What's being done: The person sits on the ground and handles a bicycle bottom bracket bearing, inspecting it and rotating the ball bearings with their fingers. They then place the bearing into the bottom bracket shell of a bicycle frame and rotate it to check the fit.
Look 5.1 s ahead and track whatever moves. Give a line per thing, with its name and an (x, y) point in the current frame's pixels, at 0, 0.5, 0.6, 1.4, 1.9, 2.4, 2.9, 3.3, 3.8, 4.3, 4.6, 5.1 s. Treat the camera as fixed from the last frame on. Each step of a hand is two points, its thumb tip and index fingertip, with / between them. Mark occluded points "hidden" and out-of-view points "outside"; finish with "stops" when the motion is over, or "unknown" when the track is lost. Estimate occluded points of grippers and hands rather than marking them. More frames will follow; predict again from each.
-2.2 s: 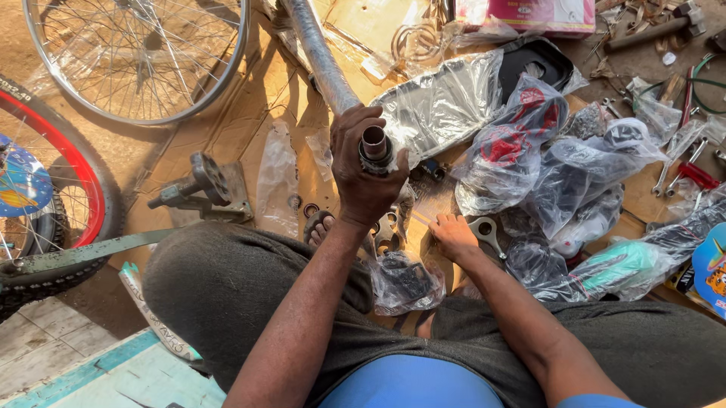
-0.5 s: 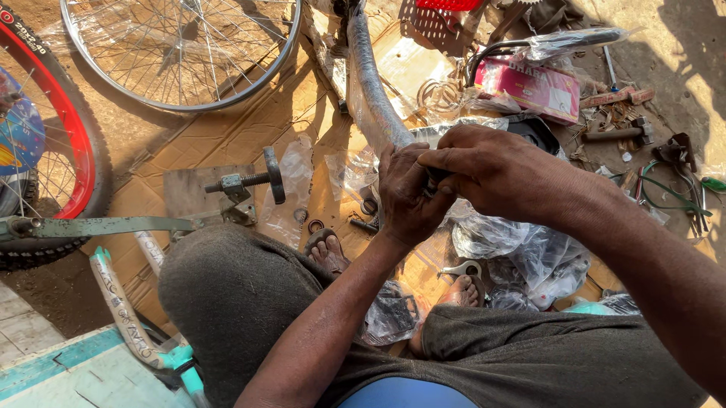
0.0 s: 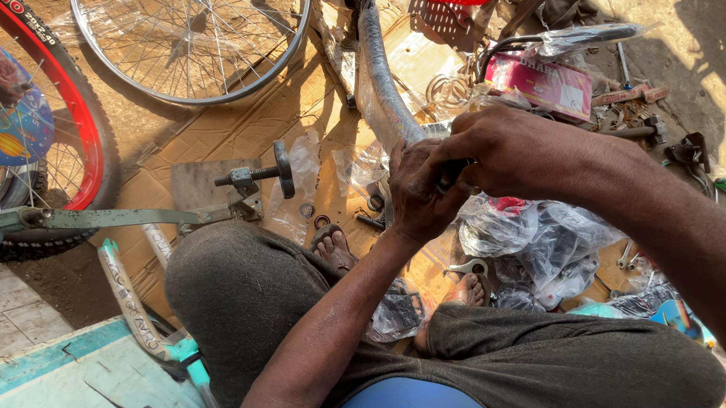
left hand: (475, 179)/(459, 151) (473, 176)/(458, 166) (471, 178)/(456, 151) (473, 176)/(452, 161) (471, 175)/(453, 152) (475, 176)/(454, 158) (469, 170)/(453, 155) (468, 169)/(454, 155) (469, 170)/(451, 151) stops
right hand: (454, 185)/(426, 167) (449, 172)/(471, 162) (439, 181)/(455, 153) (469, 182)/(434, 163) (443, 174)/(438, 160) (462, 180)/(426, 153) (447, 176)/(465, 171) (439, 180)/(435, 152) (461, 174)/(429, 157) (446, 178)/(421, 155) (445, 175)/(421, 158) (438, 176)/(448, 173)

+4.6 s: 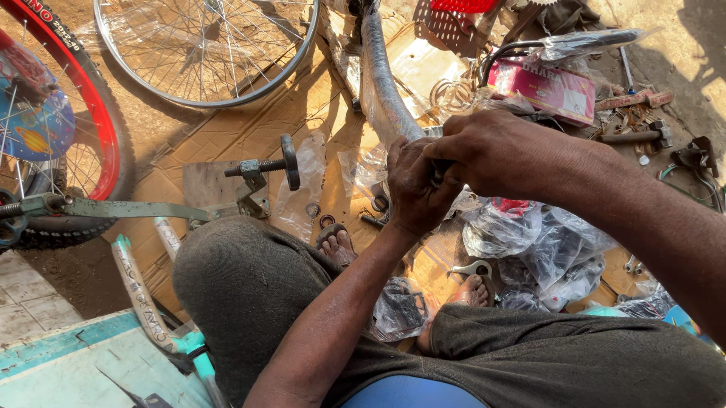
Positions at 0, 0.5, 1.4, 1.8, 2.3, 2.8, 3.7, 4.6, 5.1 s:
right hand: (445, 171)/(422, 155) (438, 173)/(449, 170) (445, 183)/(422, 163) (434, 172)/(429, 152) (457, 175)/(407, 174) (445, 180)/(414, 163) (435, 174)/(432, 152) (419, 181)/(466, 162) (434, 168)/(451, 164)

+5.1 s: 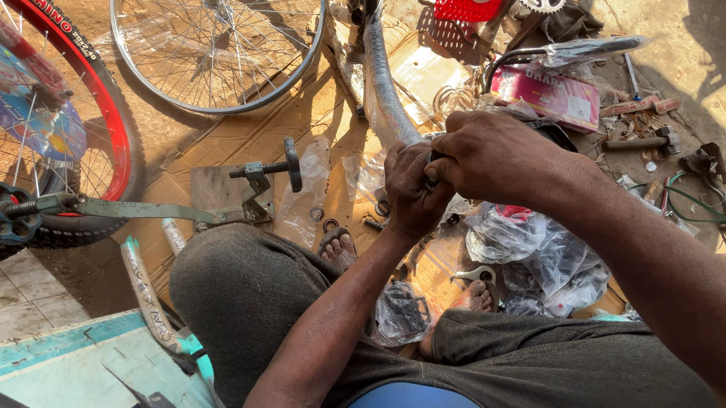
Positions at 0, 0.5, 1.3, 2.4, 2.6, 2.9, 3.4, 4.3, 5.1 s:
black threaded race with ball bearing ring: (437, 163) (439, 165) (438, 164) (449, 153) (452, 151) (461, 145) (544, 187) (495, 255) (482, 246)
left hand: (456, 171)/(445, 155) (462, 170)/(450, 153) (460, 167)/(444, 156) (469, 168)/(445, 150) (468, 170)/(447, 149) (473, 175)/(447, 150) (424, 165)/(422, 141) (477, 214)/(504, 231) (468, 222)/(492, 235)
right hand: (436, 170)/(453, 167) (450, 172)/(419, 153) (443, 172)/(420, 152) (443, 171)/(433, 143) (448, 172)/(435, 143) (456, 169)/(443, 136) (533, 211)/(529, 175) (520, 248)/(488, 243) (518, 243)/(485, 234)

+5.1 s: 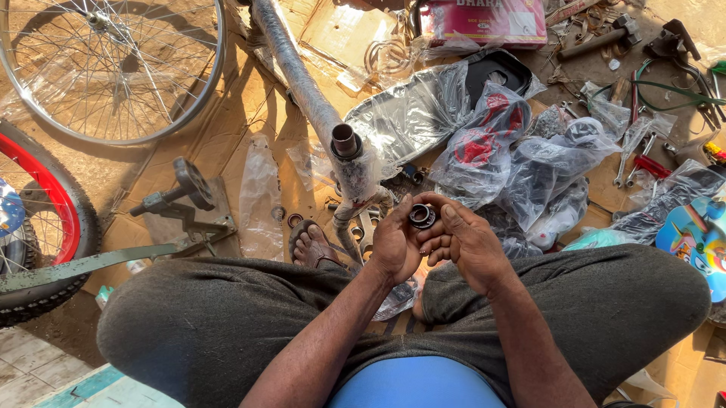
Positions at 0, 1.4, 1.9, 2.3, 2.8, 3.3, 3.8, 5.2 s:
left hand: (403, 195)/(433, 200) (387, 191)/(424, 185) (384, 191)/(424, 183) (385, 192)/(423, 183) (380, 191)/(421, 182) (386, 194)/(424, 183) (376, 191)/(422, 181) (380, 190)/(428, 186)
right hand: (450, 205)/(423, 202) (449, 227)/(451, 203) (453, 222)/(465, 194) (448, 222)/(454, 198) (436, 229)/(437, 211) (430, 242)/(422, 231) (426, 244)/(424, 231) (432, 231)/(431, 218)

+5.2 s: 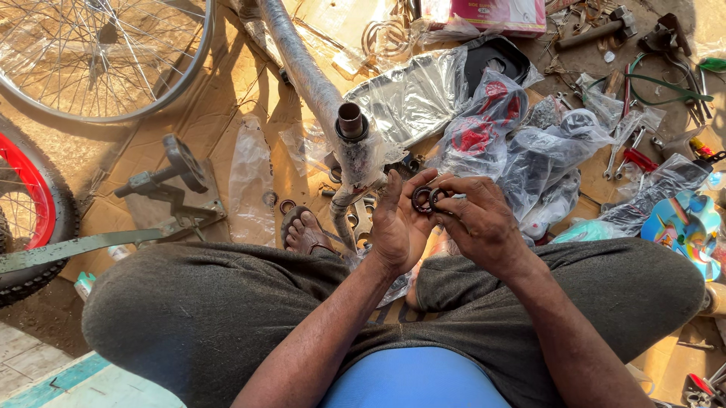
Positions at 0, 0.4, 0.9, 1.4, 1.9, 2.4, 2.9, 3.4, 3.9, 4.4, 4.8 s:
dark metal bearing cup: (439, 199) (430, 199) (426, 205) (428, 201) (432, 202) (428, 202) (425, 202) (428, 204) (428, 203) (424, 204) (419, 203)
left hand: (386, 175)/(434, 173) (386, 175)/(432, 176) (393, 180)/(434, 181) (393, 178)/(439, 179) (398, 183)/(439, 181) (396, 182)/(437, 175) (394, 182)/(436, 176) (396, 184)/(435, 179) (395, 183)/(436, 178) (399, 182)/(432, 181) (406, 188)/(427, 176)
right hand: (437, 220)/(437, 206) (432, 220)/(432, 207) (427, 215)/(421, 194) (440, 219)/(436, 189) (433, 222)/(435, 190) (439, 216)/(436, 194) (427, 221)/(425, 209) (432, 225)/(431, 195) (433, 222)/(430, 195) (428, 220)/(427, 210) (434, 217)/(435, 200)

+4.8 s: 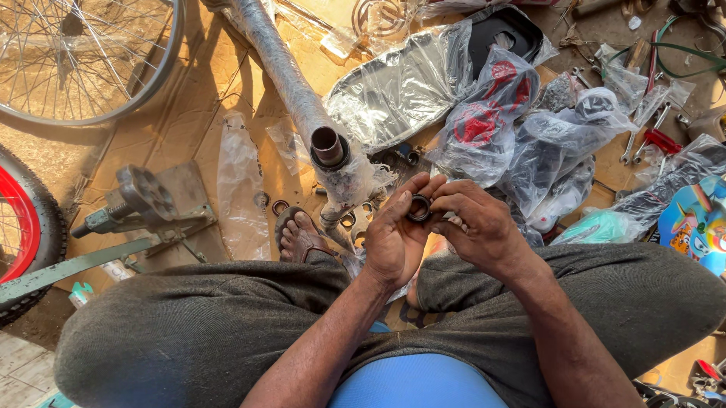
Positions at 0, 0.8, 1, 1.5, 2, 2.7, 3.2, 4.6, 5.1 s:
black threaded race with ball bearing ring: (417, 210) (419, 209) (423, 208) (423, 213) (424, 212) (404, 211) (417, 208) (449, 221) (436, 214)
dark metal bearing cup: (417, 207) (419, 207) (424, 206) (425, 211) (436, 201) (427, 184) (479, 174) hidden hidden
left hand: (402, 194)/(425, 177) (400, 190)/(425, 178) (392, 185)/(432, 178) (388, 186)/(440, 180) (382, 187)/(438, 180) (378, 176)/(420, 181) (396, 186)/(421, 191) (428, 204)/(460, 206) (410, 197)/(446, 188)
right hand: (433, 224)/(433, 207) (445, 208)/(438, 197) (440, 219)/(437, 197) (438, 229)/(428, 208) (449, 222)/(442, 211) (434, 178)/(429, 179) (500, 172)/(484, 168) (459, 191)/(427, 192) (459, 194)/(439, 193)

